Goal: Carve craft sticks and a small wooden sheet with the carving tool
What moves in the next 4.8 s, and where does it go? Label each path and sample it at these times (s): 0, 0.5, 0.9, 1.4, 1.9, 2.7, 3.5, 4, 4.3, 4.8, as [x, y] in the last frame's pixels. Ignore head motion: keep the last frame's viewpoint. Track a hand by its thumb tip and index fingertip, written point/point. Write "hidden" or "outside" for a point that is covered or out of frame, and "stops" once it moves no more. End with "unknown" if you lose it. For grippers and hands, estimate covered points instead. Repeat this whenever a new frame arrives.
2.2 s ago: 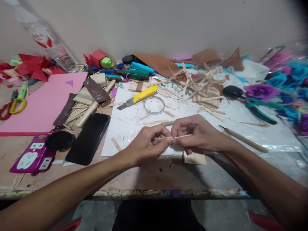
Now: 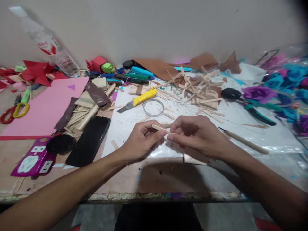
wooden craft stick: [165, 130] [164, 130] [168, 131] [168, 133] [167, 137] [173, 148] [171, 137] [172, 137] stops
left hand: [168, 131]/[165, 136] [168, 131]/[165, 129] [169, 133]/[167, 135] [168, 136]/[167, 138] [169, 139]/[166, 140] [173, 158]/[169, 156] [166, 142]/[168, 134] [166, 141]/[169, 135] [166, 142]/[169, 136] [170, 140]/[171, 138]
right hand: [167, 138]/[171, 138] [169, 133]/[170, 135] [172, 135]/[171, 136] [170, 136]/[168, 137] [170, 138]/[169, 139] [177, 153]/[184, 151] [171, 143]/[173, 140] [171, 142]/[177, 140] [169, 145]/[177, 140] [168, 145]/[176, 142]

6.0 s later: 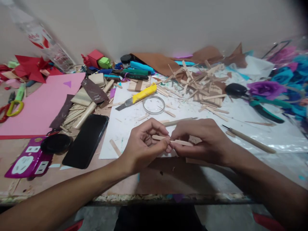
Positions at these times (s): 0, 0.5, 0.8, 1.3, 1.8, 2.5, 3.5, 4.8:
wooden craft stick: [172, 141] [163, 136] [162, 132] [165, 125] [172, 137] [171, 128] [165, 124] [169, 128]
left hand: [173, 139]/[166, 135] [168, 135]/[159, 132] [169, 131]/[158, 129] [169, 130]/[164, 126] [175, 137]/[171, 141] [175, 137]/[164, 135] [173, 126]/[163, 129] [169, 130]/[168, 133]
right hand: [171, 144]/[173, 145] [170, 136]/[171, 139] [170, 136]/[172, 140] [166, 133]/[173, 138] [169, 128]/[171, 127] [172, 124]/[181, 128] [172, 134]/[163, 133] [169, 132]/[170, 133]

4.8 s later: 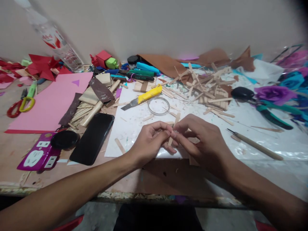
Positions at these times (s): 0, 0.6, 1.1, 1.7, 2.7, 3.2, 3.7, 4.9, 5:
wooden craft stick: [174, 130] [176, 129] [175, 126] [171, 128] [170, 126] [173, 127] [147, 106] [144, 106] [144, 106]
wooden craft stick: hidden hidden hidden hidden hidden hidden hidden [160, 116] [163, 108]
wooden-handled carving tool: [175, 124] [175, 124] [179, 124] [183, 124] hidden hidden [177, 125] [182, 138] [182, 138]
left hand: [174, 132]/[173, 134] [176, 131]/[175, 136] [177, 133]/[174, 129] [175, 130]/[169, 129] [180, 137]/[170, 125] [179, 139]/[172, 128] [154, 105]/[150, 113] [145, 102]/[142, 105] [143, 101]/[140, 102]
right hand: [174, 133]/[175, 134] [176, 134]/[177, 138] [176, 132]/[176, 132] [187, 124]/[189, 128] [175, 132]/[176, 139] [177, 130]/[179, 141] [183, 117]/[182, 116] [169, 118]/[169, 121] [172, 111]/[172, 113]

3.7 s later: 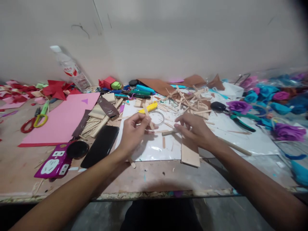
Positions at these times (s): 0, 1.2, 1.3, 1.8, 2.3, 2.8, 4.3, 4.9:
wooden craft stick: [149, 118] [145, 118] [145, 118] [157, 128] [157, 128] [148, 122] [155, 130] [156, 129]
wooden craft stick: hidden [158, 126] [160, 119] [153, 124] [152, 125] [163, 112] [161, 124] [156, 122]
wooden-handled carving tool: [171, 132] [176, 143] stops
left hand: [153, 117]/[150, 123] [146, 116]/[144, 117] [145, 114]/[142, 115] [162, 127]/[157, 123] [162, 129]/[156, 124] [151, 123]/[148, 122] [159, 126]/[156, 127] [158, 125]/[154, 121]
right hand: [175, 126]/[174, 125] [165, 127]/[165, 129] [167, 121]/[167, 123] [165, 128]/[157, 128] [168, 131]/[157, 132] [167, 119]/[165, 119] [164, 125]/[163, 128] [165, 122]/[162, 123]

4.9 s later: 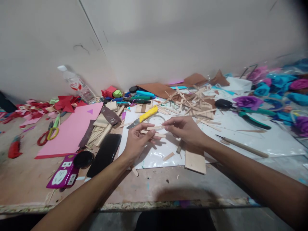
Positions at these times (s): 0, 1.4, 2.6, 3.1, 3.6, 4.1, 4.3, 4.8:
wooden craft stick: [156, 128] [152, 128] [158, 134] [159, 132] stops
left hand: [158, 130]/[154, 126] [159, 133]/[148, 130] [159, 136]/[147, 125] [162, 136]/[151, 127] [163, 137]/[153, 128] [162, 137]/[153, 129] [163, 138]/[153, 123] [163, 139]/[155, 121]
right hand: [165, 127]/[162, 127] [163, 134]/[164, 138] [161, 139]/[158, 135] [161, 137]/[160, 126] [161, 137]/[159, 127] [161, 138]/[158, 126] stops

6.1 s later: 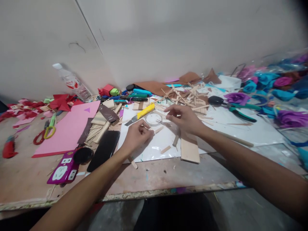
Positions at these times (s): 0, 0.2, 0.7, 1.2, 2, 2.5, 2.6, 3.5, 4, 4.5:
wooden craft stick: [166, 122] [164, 123] [165, 123] [166, 122] [177, 103] [185, 140] [185, 139] hidden hidden hidden
small wooden sheet: [190, 148] [190, 148] [190, 148] [190, 148] [190, 148] [190, 148] [190, 148] [177, 136] [181, 148] [181, 149]
wooden-handled carving tool: [177, 138] [177, 138] [177, 138] [177, 138] [177, 138] [177, 138] [177, 138] [175, 125] [177, 126] [182, 118]
left hand: [155, 131]/[150, 131] [148, 127]/[148, 127] [155, 136]/[156, 138] [154, 136]/[154, 138] [170, 155]/[172, 148] [189, 185]/[202, 174] [191, 187]/[203, 173] [175, 160]/[177, 149] [172, 157]/[180, 145] [185, 169]/[181, 144]
right hand: [166, 117]/[164, 115] [164, 118]/[161, 116] [167, 120]/[167, 123] [167, 121]/[169, 124] [180, 104]/[177, 106] [187, 128]/[185, 133] [189, 128]/[185, 132] [184, 142]/[178, 135] [184, 134]/[178, 133] [185, 126]/[186, 127]

